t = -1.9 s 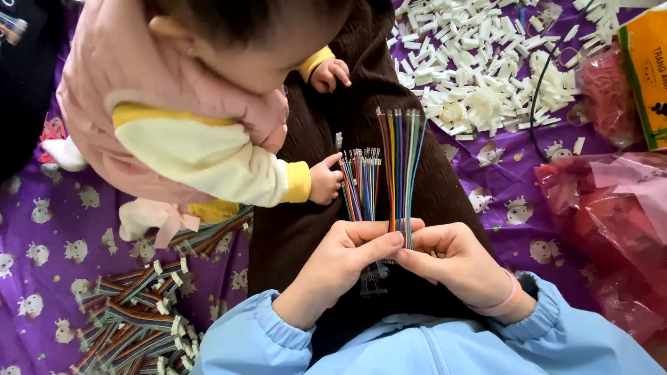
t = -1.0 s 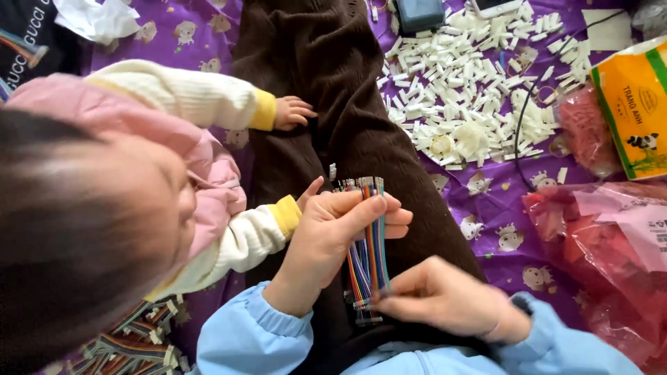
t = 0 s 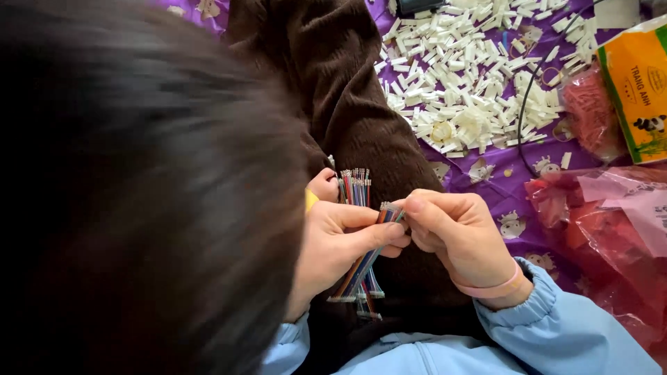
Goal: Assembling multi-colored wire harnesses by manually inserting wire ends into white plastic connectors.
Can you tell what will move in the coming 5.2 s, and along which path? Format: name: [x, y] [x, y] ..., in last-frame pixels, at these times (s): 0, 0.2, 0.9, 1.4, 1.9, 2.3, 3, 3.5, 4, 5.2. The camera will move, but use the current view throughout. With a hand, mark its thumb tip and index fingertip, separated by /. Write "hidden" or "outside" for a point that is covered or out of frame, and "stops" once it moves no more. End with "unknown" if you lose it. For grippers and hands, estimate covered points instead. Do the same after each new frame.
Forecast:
multicolored wire harness: [365, 257] [367, 264] [362, 267] [365, 259] [344, 269] [344, 270] [346, 266] [327, 275] [326, 277] [360, 253]
white plastic connector: hidden hidden hidden [423, 235] [396, 223] [390, 231] [376, 243] [387, 241] [383, 242] [378, 246]
left hand: [397, 234]/[402, 231] [396, 239]/[404, 240] [392, 244]/[400, 245] [374, 228]/[387, 224] [370, 248]/[384, 250] [374, 248]/[388, 251] [371, 266]/[383, 267] [366, 263]/[371, 270] [364, 262]/[369, 268] [363, 265]/[366, 272]
right hand: [416, 204]/[394, 214] [405, 208]/[387, 223] [399, 208]/[400, 232] [407, 195]/[382, 189] [401, 228]/[374, 214] [393, 233]/[375, 218] [388, 253]/[374, 254] [395, 240]/[381, 234] [391, 243]/[377, 233] [385, 247]/[377, 238]

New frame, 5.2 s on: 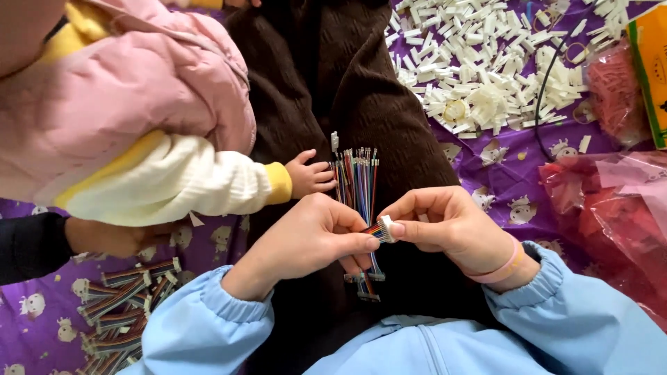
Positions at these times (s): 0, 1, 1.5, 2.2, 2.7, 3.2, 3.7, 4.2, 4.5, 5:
multicolored wire harness: [367, 234] [367, 231] [366, 230] [365, 232] [349, 232] [343, 235] hidden hidden hidden hidden
multicolored wire harness: hidden hidden hidden hidden hidden hidden [359, 221] [352, 226] [371, 193] [348, 201]
white plastic connector: [387, 228] [384, 225] [380, 225] [379, 229] [376, 225] [372, 225] hidden hidden hidden hidden
left hand: [370, 247]/[373, 255] [372, 248]/[373, 253] [368, 242]/[374, 251] [366, 242]/[375, 258] [362, 233]/[359, 249] [357, 239]/[357, 250] [196, 269]/[204, 253] [353, 268]/[366, 278] [384, 250]/[405, 235] [328, 153]/[347, 147]
right hand: [394, 230]/[385, 220] [392, 228]/[385, 222] [383, 231]/[380, 224] [385, 233]/[380, 230] [381, 226]/[375, 221] [377, 224]/[373, 221] [358, 270]/[381, 270] [391, 260]/[403, 280] [390, 263]/[392, 289] [379, 268]/[374, 284]

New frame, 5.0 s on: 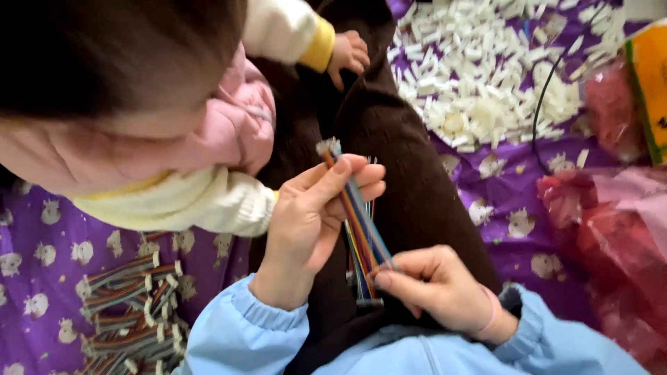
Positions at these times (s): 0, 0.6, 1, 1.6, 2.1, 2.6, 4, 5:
multicolored wire harness: [356, 214] [375, 262] [374, 258] [376, 276] [370, 265] [370, 261] [363, 276] [340, 279]
left hand: [339, 168]/[357, 162] [405, 229]/[410, 240] [403, 224]/[406, 248] [401, 231]/[412, 245] [402, 224]/[407, 242] [393, 229]/[405, 234] [382, 266]/[395, 267] [372, 260]/[376, 272]
right hand: [384, 280]/[379, 296] [425, 204]/[398, 208] [422, 209]/[405, 210] [423, 193]/[387, 217] [413, 197]/[390, 204] [411, 197]/[386, 207] [400, 236]/[381, 230] [404, 246]/[387, 239]

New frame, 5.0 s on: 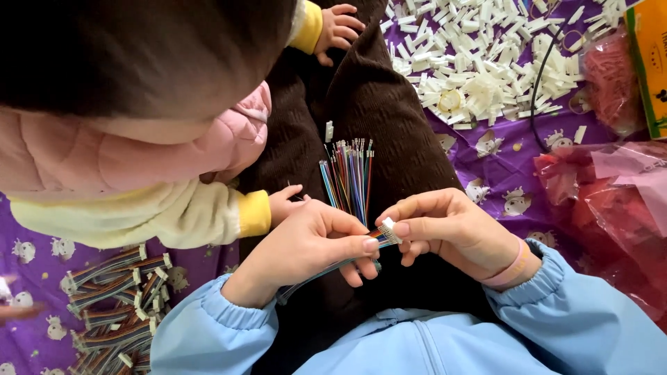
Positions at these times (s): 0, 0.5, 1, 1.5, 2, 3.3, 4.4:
multicolored wire harness: [336, 266] [334, 266] [348, 258] [346, 260] [330, 260] [355, 247] [351, 233]
left hand: [370, 247]/[374, 258] [369, 250]/[371, 262] [368, 246]/[372, 260] [365, 247]/[367, 262] [362, 235]/[370, 245] [355, 236]/[373, 248] [371, 231]/[369, 247]
right hand: [403, 230]/[385, 224] [402, 233]/[385, 228] [388, 237]/[376, 232] [383, 240]/[373, 234] [390, 234]/[381, 229] [388, 229]/[382, 224] [387, 223]/[380, 217]

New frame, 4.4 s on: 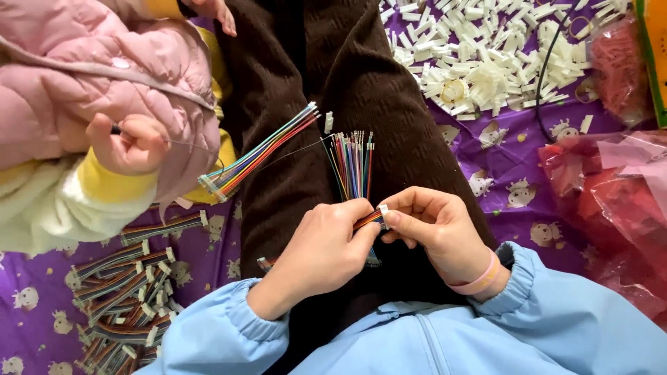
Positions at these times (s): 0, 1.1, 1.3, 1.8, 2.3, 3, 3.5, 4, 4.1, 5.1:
multicolored wire harness: [352, 226] [326, 220] [327, 216] [320, 215] [326, 222] hidden hidden hidden hidden hidden
multicolored wire harness: [261, 153] [261, 153] [261, 153] [261, 153] [261, 153] [184, 138] [172, 58] [238, 44] [244, 25] hidden
left hand: [372, 224]/[370, 240] [374, 213]/[376, 219] [376, 211]/[380, 208] [382, 217]/[381, 215] [351, 221]/[359, 192] [183, 236]/[178, 227] [168, 275]/[159, 231] [86, 110]/outside [91, 131]/[18, 63] [197, 165]/[147, 128]
right hand: [389, 216]/[382, 210] [393, 208]/[379, 203] [396, 207]/[381, 201] [397, 210]/[381, 202] [400, 211]/[383, 208] [161, 174]/[95, 132] [142, 97]/[66, 52] [267, 37]/outside outside unknown

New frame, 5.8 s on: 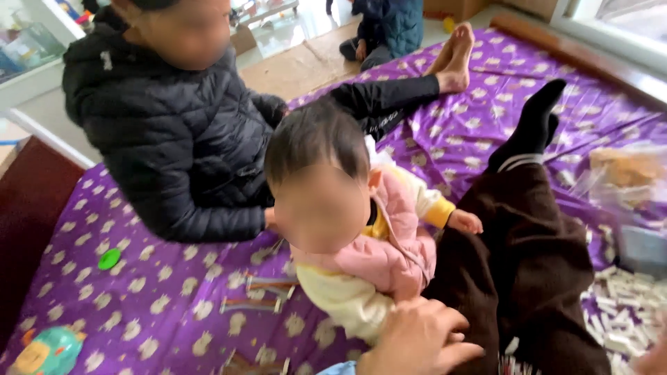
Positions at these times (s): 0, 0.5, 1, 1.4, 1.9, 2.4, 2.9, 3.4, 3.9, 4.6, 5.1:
multicolored wire harness: [520, 306] outside outside outside outside outside outside outside outside outside outside
left hand: [478, 353]/[460, 336] outside outside outside outside outside outside outside outside outside outside

